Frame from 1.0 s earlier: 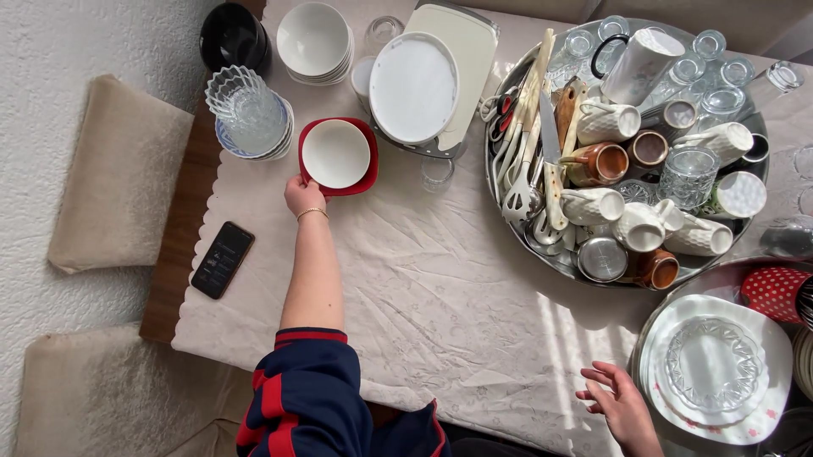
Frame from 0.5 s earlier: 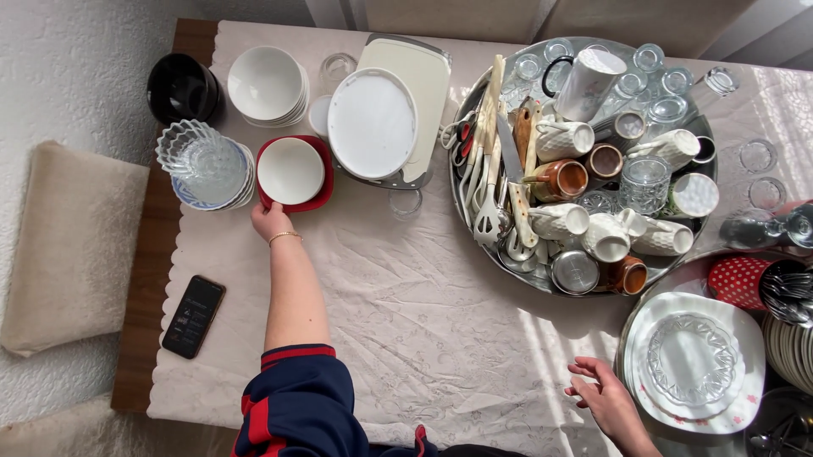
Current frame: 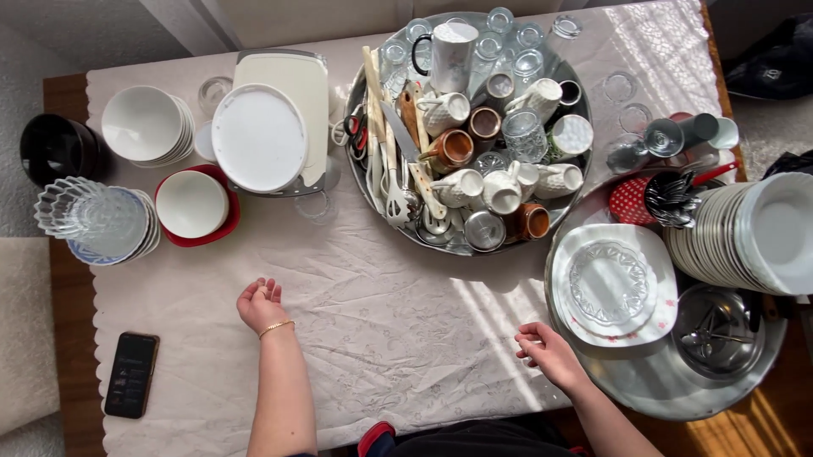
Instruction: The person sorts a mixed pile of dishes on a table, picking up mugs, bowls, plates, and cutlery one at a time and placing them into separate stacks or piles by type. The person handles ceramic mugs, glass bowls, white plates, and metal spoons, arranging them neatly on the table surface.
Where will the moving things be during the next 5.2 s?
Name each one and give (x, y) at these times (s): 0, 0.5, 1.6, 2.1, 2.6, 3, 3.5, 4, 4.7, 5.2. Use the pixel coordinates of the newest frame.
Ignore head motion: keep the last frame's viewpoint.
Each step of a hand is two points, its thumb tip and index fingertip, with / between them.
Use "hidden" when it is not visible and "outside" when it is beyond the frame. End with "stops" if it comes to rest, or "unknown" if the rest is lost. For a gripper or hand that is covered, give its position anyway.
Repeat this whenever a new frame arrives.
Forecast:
round steel dish: (716, 331) (716, 331) (716, 331) (716, 331) (716, 331) (699, 331) (718, 390) (621, 382) (368, 378) (253, 342)
bunch of small metal spoons: (706, 335) (706, 335) (684, 335) (675, 347) (703, 349) (758, 389) (779, 385) (690, 344) (542, 323) (492, 318)
left hand: (263, 294)/(256, 287) (415, 320)/(416, 311) (577, 394)/(577, 390) (585, 398)/(585, 395) (647, 382)/(635, 376) (651, 344)/(642, 348) (656, 397)/(659, 399) (571, 403)/(570, 401) (372, 400)/(368, 407) (279, 366)/(274, 374)
right hand: (518, 336)/(518, 335) (597, 366)/(592, 357) (688, 332)/(693, 328) (701, 353)/(685, 350) (710, 366)/(716, 369) (761, 409)/(753, 407) (774, 404)/(756, 408) (693, 360)/(681, 365) (554, 338)/(562, 349) (503, 333)/(513, 345)

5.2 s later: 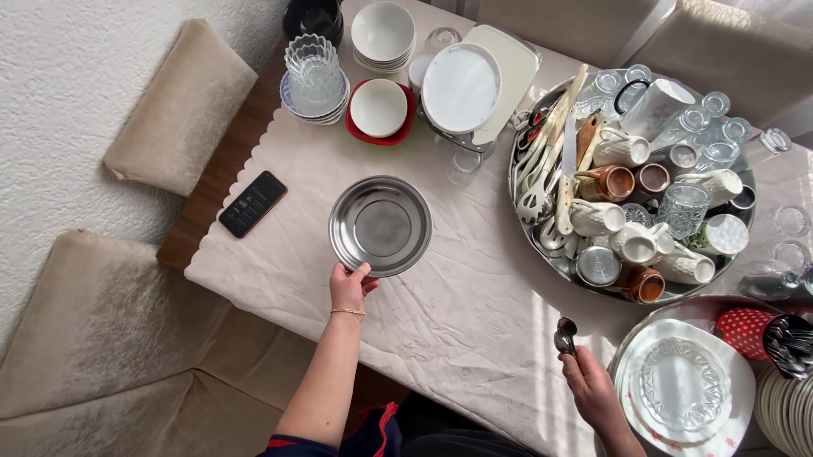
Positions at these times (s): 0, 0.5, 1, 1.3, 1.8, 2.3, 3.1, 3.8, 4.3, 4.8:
stack of white, red and green bowls: (380, 110) (380, 110) (380, 110) (383, 116) (384, 112) (360, 176) (368, 161) (378, 131) stops
round steel dish: (380, 226) (365, 190) (369, 185) (369, 185) (369, 185) (369, 185) (373, 159) (383, 132) stops
bunch of small metal spoons: (565, 338) (572, 335) (574, 326) (575, 323) (566, 312) (560, 309) (564, 312) (539, 300) (452, 265) (424, 250)
left hand: (367, 264)/(358, 269) (349, 224)/(340, 227) (347, 142)/(347, 145) (363, 140)/(361, 145) (360, 137)/(359, 137) (335, 200)/(329, 203) (362, 196)/(368, 200) (415, 212)/(417, 217) (461, 269)/(477, 277) (427, 261)/(433, 268)
right hand: (566, 357)/(569, 374) (571, 356)/(567, 363) (573, 344)/(569, 350) (576, 340)/(571, 350) (566, 330)/(568, 342) (560, 327)/(564, 341) (564, 330)/(564, 341) (538, 320)/(530, 319) (461, 297)/(461, 270) (484, 338)/(489, 307)

